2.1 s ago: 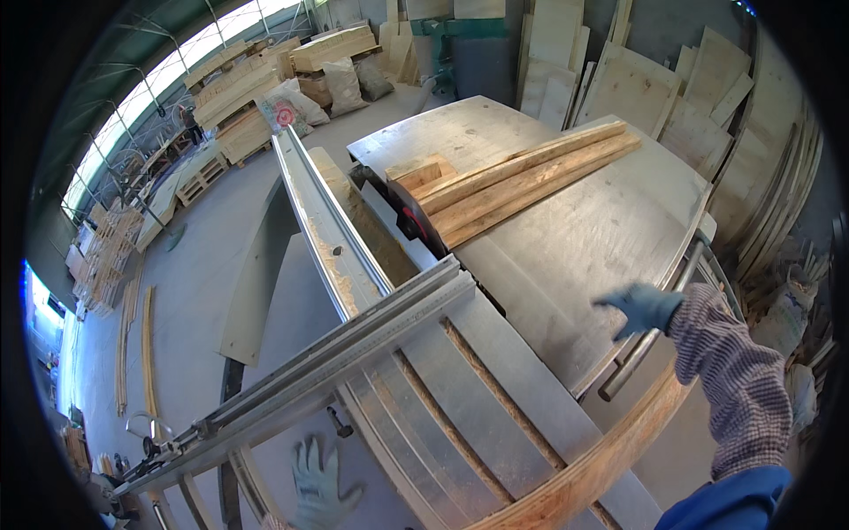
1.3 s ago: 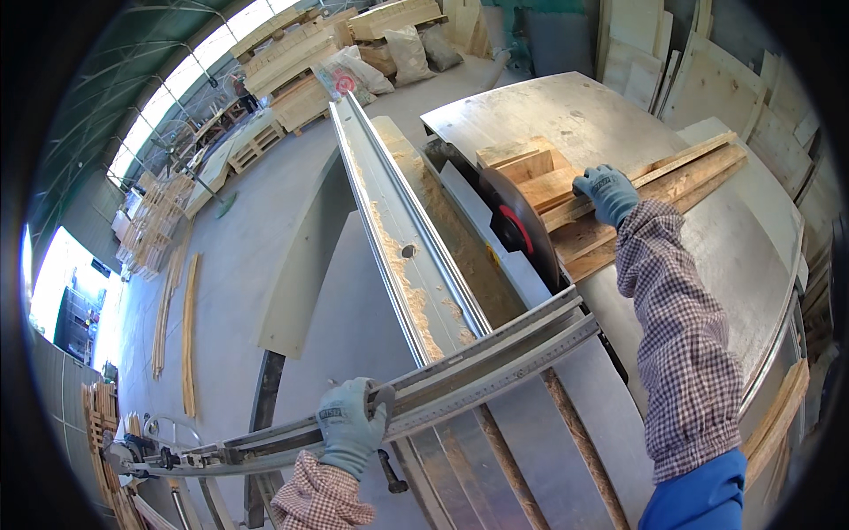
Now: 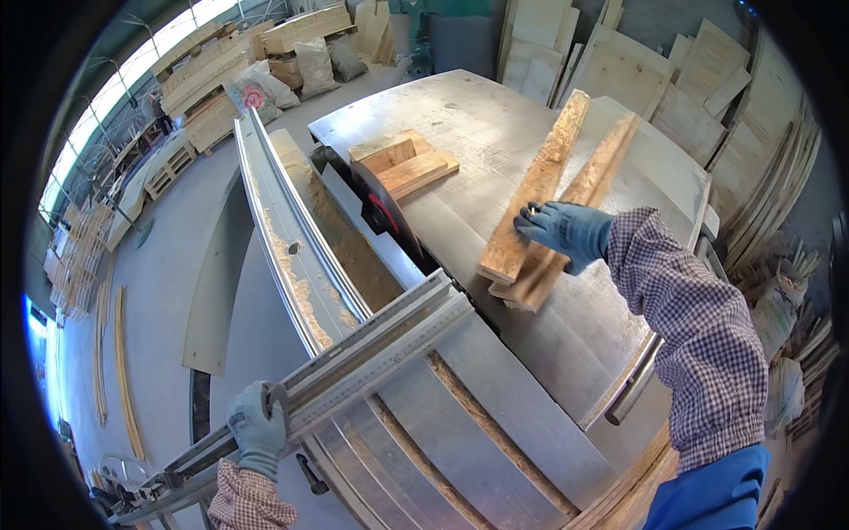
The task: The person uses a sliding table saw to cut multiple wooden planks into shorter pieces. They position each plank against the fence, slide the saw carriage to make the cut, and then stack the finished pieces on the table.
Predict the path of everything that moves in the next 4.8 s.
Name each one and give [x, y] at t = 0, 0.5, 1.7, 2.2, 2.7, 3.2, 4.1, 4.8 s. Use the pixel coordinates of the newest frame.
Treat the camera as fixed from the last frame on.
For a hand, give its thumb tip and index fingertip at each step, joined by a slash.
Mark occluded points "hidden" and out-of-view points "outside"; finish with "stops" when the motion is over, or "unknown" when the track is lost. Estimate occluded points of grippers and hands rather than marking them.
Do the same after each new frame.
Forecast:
bundle of short wooden planks: [560, 201] [552, 193] [557, 201] [590, 199] [573, 374] [330, 490] [274, 492] [259, 475]
sliding saw carriage with fence: [365, 431] [369, 430] [382, 435] [372, 410] [392, 404] stops
curved metal flip stop: [122, 474] [122, 474] [122, 474] [122, 474] [122, 474] [122, 458] [141, 527] [141, 527]
left hand: [278, 402]/[271, 390] [280, 402]/[272, 388] [282, 402]/[272, 387] [287, 391]/[277, 378] [340, 519]/[305, 488] [115, 462]/[116, 458] [199, 512]/[226, 492] [184, 509]/[198, 492]
right hand: [571, 270]/[523, 223] [549, 272]/[504, 222] [557, 258]/[509, 215] [569, 276]/[545, 245] [504, 489]/[486, 469] outside/[252, 501] [248, 518]/[209, 482] [328, 473]/[282, 439]

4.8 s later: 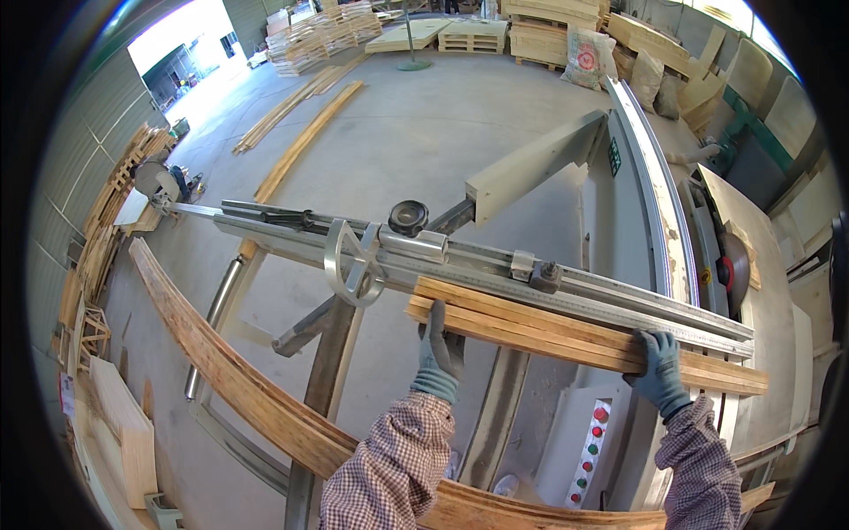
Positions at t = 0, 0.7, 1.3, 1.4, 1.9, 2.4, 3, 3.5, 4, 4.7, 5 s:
bundle of short wooden planks: [590, 342] [566, 334] [605, 352] [608, 350] [632, 349] [643, 347] [644, 342] [641, 338] [634, 331] [578, 334] [575, 340]
sliding saw carriage with fence: [557, 364] [557, 364] [557, 364] [557, 364] [555, 359] [556, 348] [573, 350] [582, 344] [590, 338] [557, 354] [541, 356]
left hand: [438, 306]/[439, 300] [452, 298]/[437, 297] [402, 307]/[399, 300] [400, 306]/[398, 301] [560, 358]/[491, 307] [604, 368]/[622, 304] [608, 365]/[623, 301] [608, 361]/[621, 297] [611, 357]/[620, 294] [632, 359]/[640, 308] [639, 367]/[648, 311]
right hand: [627, 378]/[640, 333] [618, 375]/[633, 328] [652, 381]/[668, 331] [654, 379]/[670, 331] [659, 359]/[664, 326] [638, 359]/[652, 319] [646, 360]/[655, 319] [647, 349]/[654, 312] [643, 352]/[654, 308] [660, 368]/[675, 320] [664, 374]/[678, 321]

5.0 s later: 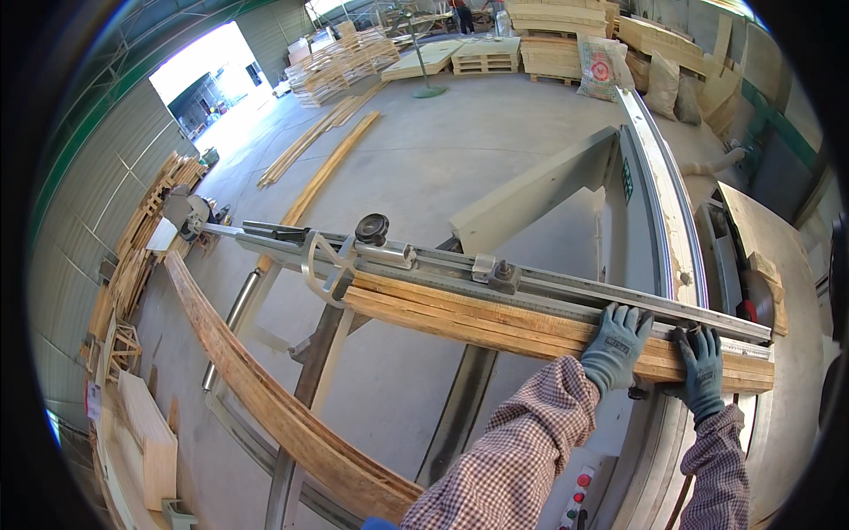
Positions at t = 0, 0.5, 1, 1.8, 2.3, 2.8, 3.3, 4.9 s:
bundle of short wooden planks: [564, 341] [580, 358] [626, 529] hidden hidden hidden hidden hidden
bundle of long wooden planks: [352, 470] [352, 470] [352, 470] [352, 470] [352, 470] [352, 470] [352, 470] outside
sliding saw carriage with fence: [544, 364] [558, 380] stops
left hand: [631, 376]/[643, 313] [631, 382]/[646, 338] [534, 508]/[544, 489] outside unknown
right hand: [666, 390]/[681, 328] [657, 400]/[680, 357] outside/[689, 513] unknown

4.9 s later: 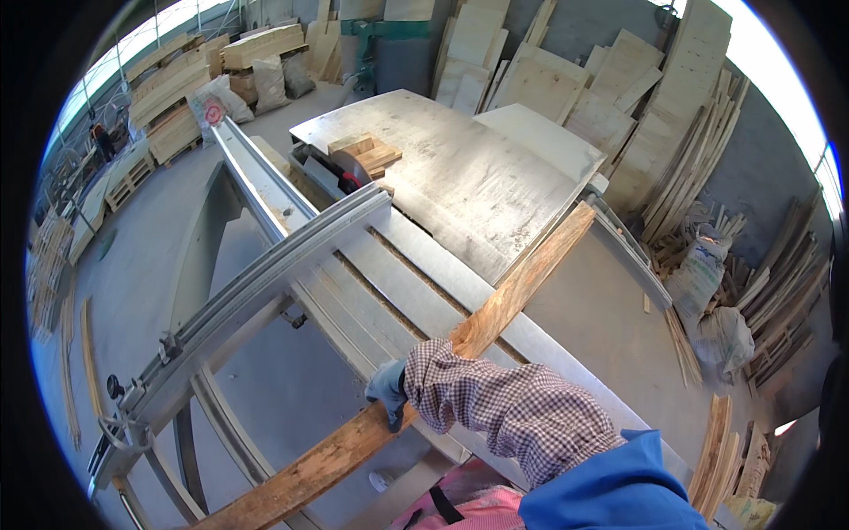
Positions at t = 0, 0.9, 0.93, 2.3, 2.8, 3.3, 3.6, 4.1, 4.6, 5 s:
bundle of long wooden planks: [385, 417] [343, 503] [339, 507] [504, 499] [616, 386] [650, 389] [640, 366] [647, 367] [630, 467] [646, 475]
left hand: [250, 528]/[224, 518] outside/[221, 510] outside/[220, 512] outside/[654, 497] [632, 430]/[682, 418] [627, 415]/[658, 421] [621, 361]/[650, 369] [630, 464]/[649, 475] [649, 453]/[671, 463] [664, 421]/[684, 434]
right hand: [398, 430]/[375, 399] [491, 454]/[459, 404] [498, 457]/[469, 405] unknown

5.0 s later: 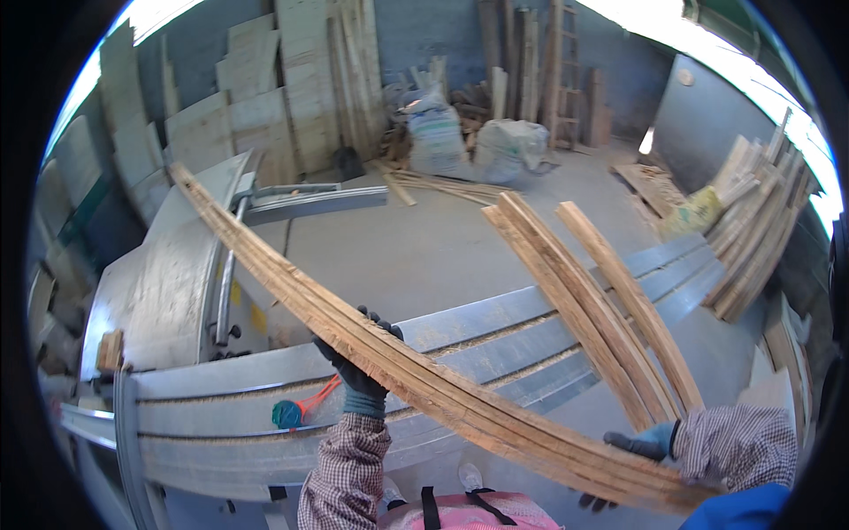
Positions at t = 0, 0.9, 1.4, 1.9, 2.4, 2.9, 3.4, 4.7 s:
bundle of long wooden planks: [398, 371] [439, 380] [476, 415] [471, 498] outside outside [217, 513] [195, 527]
left hand: [313, 338]/[361, 313] [526, 479]/[522, 461] [641, 467]/[603, 466] outside outside unknown
right hand: [613, 439]/[595, 464] [558, 407]/[548, 459] [545, 414]/[529, 451] [505, 476]/[485, 507] outside outside outside [178, 415]/[153, 417]

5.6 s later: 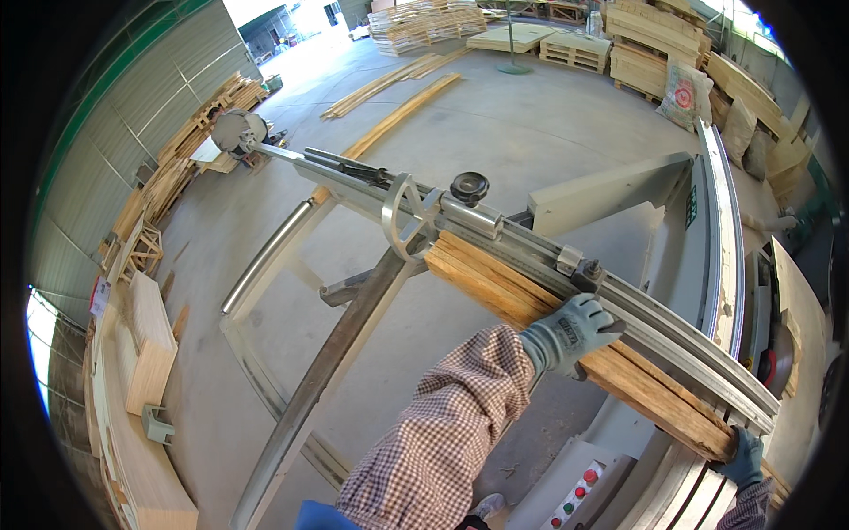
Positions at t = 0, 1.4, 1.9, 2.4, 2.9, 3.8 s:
bundle of long wooden planks: [624, 364] [705, 421] [712, 412] [683, 409] [659, 400] [647, 378]
left hand: [582, 374]/[616, 325] [514, 353]/[544, 299] [508, 346]/[544, 285] [654, 431]/[691, 363] [671, 430]/[698, 369] [695, 405]/[707, 373]
right hand: [709, 471]/[734, 432] [714, 428]/[723, 409] [720, 417]/[729, 394] [708, 461]/[738, 422] [708, 469]/[742, 423] [718, 462]/[752, 422]

